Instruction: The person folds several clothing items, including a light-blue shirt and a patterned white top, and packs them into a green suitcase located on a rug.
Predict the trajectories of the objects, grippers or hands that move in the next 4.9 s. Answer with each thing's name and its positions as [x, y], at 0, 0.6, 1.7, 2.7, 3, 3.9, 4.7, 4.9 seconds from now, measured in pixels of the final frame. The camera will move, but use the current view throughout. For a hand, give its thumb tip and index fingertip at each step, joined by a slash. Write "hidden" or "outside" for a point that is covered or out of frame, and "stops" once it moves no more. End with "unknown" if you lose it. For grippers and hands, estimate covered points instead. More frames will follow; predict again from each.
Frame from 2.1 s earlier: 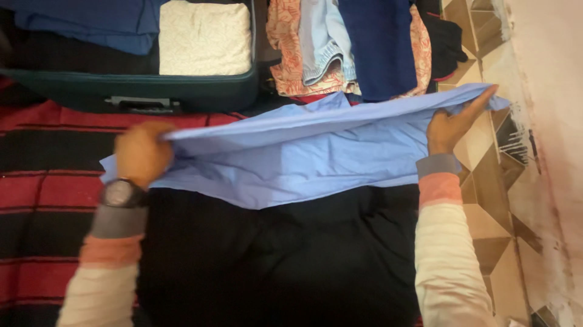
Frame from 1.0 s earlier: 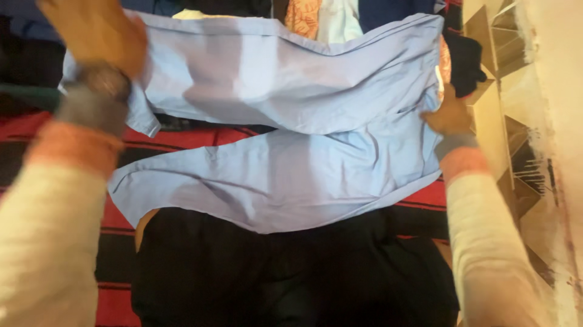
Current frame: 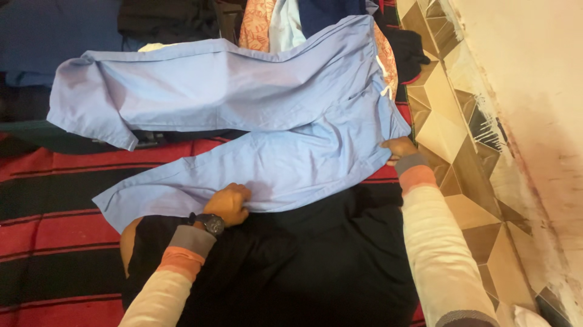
light-blue drawstring pants: [273, 114] [267, 112] [263, 112] [240, 113] stops
left hand: [245, 209]/[247, 198] [252, 192]/[242, 190] [249, 182]/[243, 185] [275, 187]/[277, 176] [271, 179]/[274, 183] stops
right hand: [382, 145]/[391, 143] [375, 149]/[377, 141] [364, 120]/[362, 107] [287, 181]/[282, 181] [286, 173]/[289, 163] [279, 177]/[280, 174] stops

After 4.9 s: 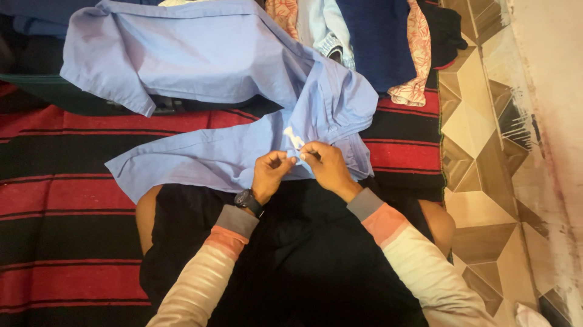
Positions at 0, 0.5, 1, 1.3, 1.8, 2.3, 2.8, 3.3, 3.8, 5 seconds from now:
left hand: [293, 160]/[293, 161] [292, 160]/[295, 164] [291, 158]/[292, 163] [289, 157]/[292, 163] [289, 156]/[289, 167] [291, 159]/[291, 166] [292, 160]/[292, 166] [279, 152]/[280, 156] [273, 150]/[270, 149] [301, 160]/[300, 156]
right hand: [303, 155]/[304, 152] [298, 160]/[303, 157] [300, 161]/[298, 156] [300, 163]/[298, 156] [298, 165]/[299, 159] [299, 163]/[302, 158] [299, 161]/[301, 161] [353, 126]/[346, 133] [356, 124]/[363, 120] [310, 156]/[308, 152]

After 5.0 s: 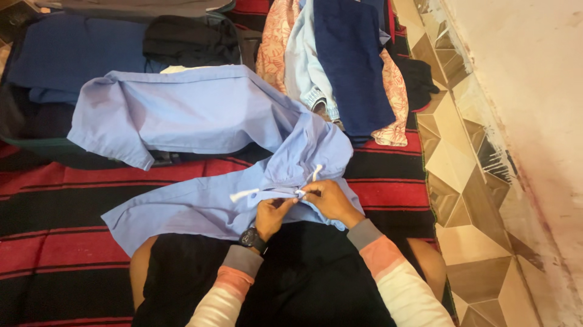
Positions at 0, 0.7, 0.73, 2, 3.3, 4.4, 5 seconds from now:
left hand: [295, 201]/[294, 198] [289, 196]/[294, 199] [290, 196]/[294, 198] [292, 199]/[293, 196] [291, 196]/[293, 197] [295, 204]/[294, 193] [276, 187]/[279, 183]
right hand: [304, 197]/[302, 194] [294, 197]/[300, 191] [296, 198]/[300, 192] [298, 193]/[301, 192] [298, 193]/[300, 193] [313, 187]/[306, 189] [297, 241]/[294, 238]

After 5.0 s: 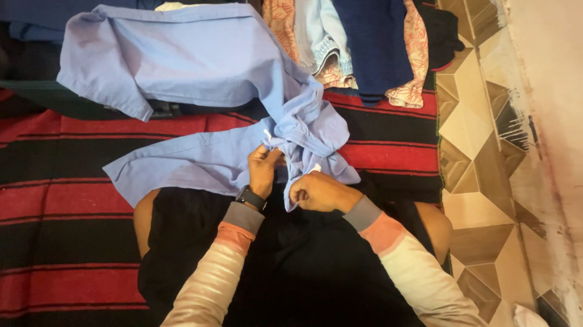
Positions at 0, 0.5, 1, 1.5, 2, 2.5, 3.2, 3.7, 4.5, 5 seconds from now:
light-blue drawstring pants: [270, 100] [269, 102] [268, 101] [271, 103] [270, 102] [284, 106] [277, 110] [273, 111] [278, 111] [268, 108]
left hand: [280, 149]/[283, 145] [281, 148]/[284, 148] [298, 163]/[292, 146] [288, 159]/[290, 153] [279, 145]/[281, 150] [265, 148]/[270, 145] [291, 162]/[277, 147] [305, 180]/[297, 160] [309, 172]/[311, 156] [306, 153]/[293, 128]
right hand: [301, 204]/[297, 201] [295, 160]/[300, 149] [310, 141]/[309, 143] [300, 171]/[303, 153] [304, 155]/[315, 135] [446, 101]/[436, 96] [355, 131]/[364, 126] [331, 150]/[331, 136] [335, 123]/[337, 117] [340, 152]/[357, 132]

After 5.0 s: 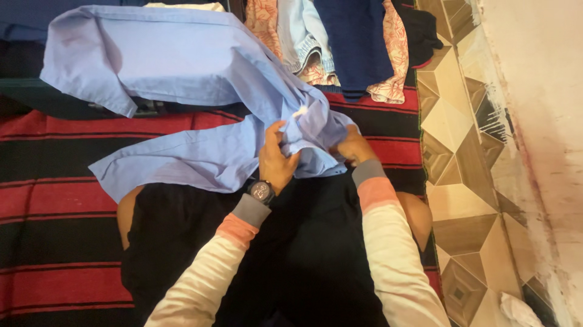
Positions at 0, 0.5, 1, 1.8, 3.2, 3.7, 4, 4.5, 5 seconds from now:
light-blue drawstring pants: [260, 107] [265, 102] [259, 103] [258, 113] [256, 104] [257, 108] [263, 117] [389, 166] [386, 163]
left hand: [297, 150]/[284, 126] [270, 145]/[271, 137] [272, 152]/[275, 146] [296, 161]/[282, 124] [312, 138]/[303, 113] [333, 123]/[328, 97] [352, 129]/[344, 104] [316, 194]/[311, 185] [260, 200]/[264, 170]
right hand: [333, 149]/[349, 129] [317, 168]/[315, 136] [296, 177]/[294, 134] [306, 186]/[304, 148] [343, 116]/[334, 95] [329, 162]/[344, 96] [371, 125]/[375, 102] [481, 118]/[478, 104] [495, 121]/[491, 112]

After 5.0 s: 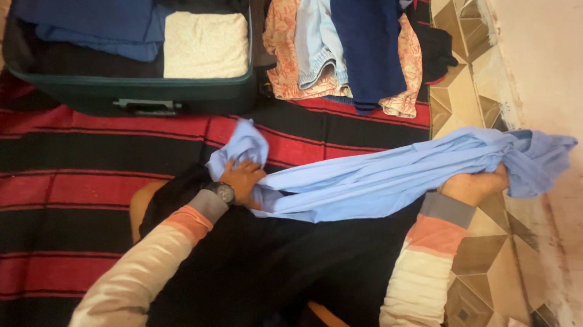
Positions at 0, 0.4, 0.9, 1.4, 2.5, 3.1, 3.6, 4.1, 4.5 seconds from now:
light-blue drawstring pants: [387, 180] [366, 150] [330, 152] outside outside stops
black long-sleeved shirt: [287, 259] [287, 259] [287, 259] [287, 259] [265, 235] [266, 233] [270, 232] [283, 226] [283, 226]
left hand: [258, 205]/[265, 176] [226, 135]/[227, 122] [283, 167]/[284, 155] outside [157, 165]/[142, 162] [165, 212]/[161, 196] [157, 182]/[140, 172] [281, 167]/[275, 139] [280, 154]/[281, 130]
right hand: [500, 147]/[497, 138] [483, 152]/[488, 137] [387, 183]/[380, 164] [398, 84]/[418, 55] [352, 139]/[353, 128] [347, 141]/[348, 129] [342, 146]/[345, 134] [305, 182]/[301, 144] [303, 180]/[298, 140]

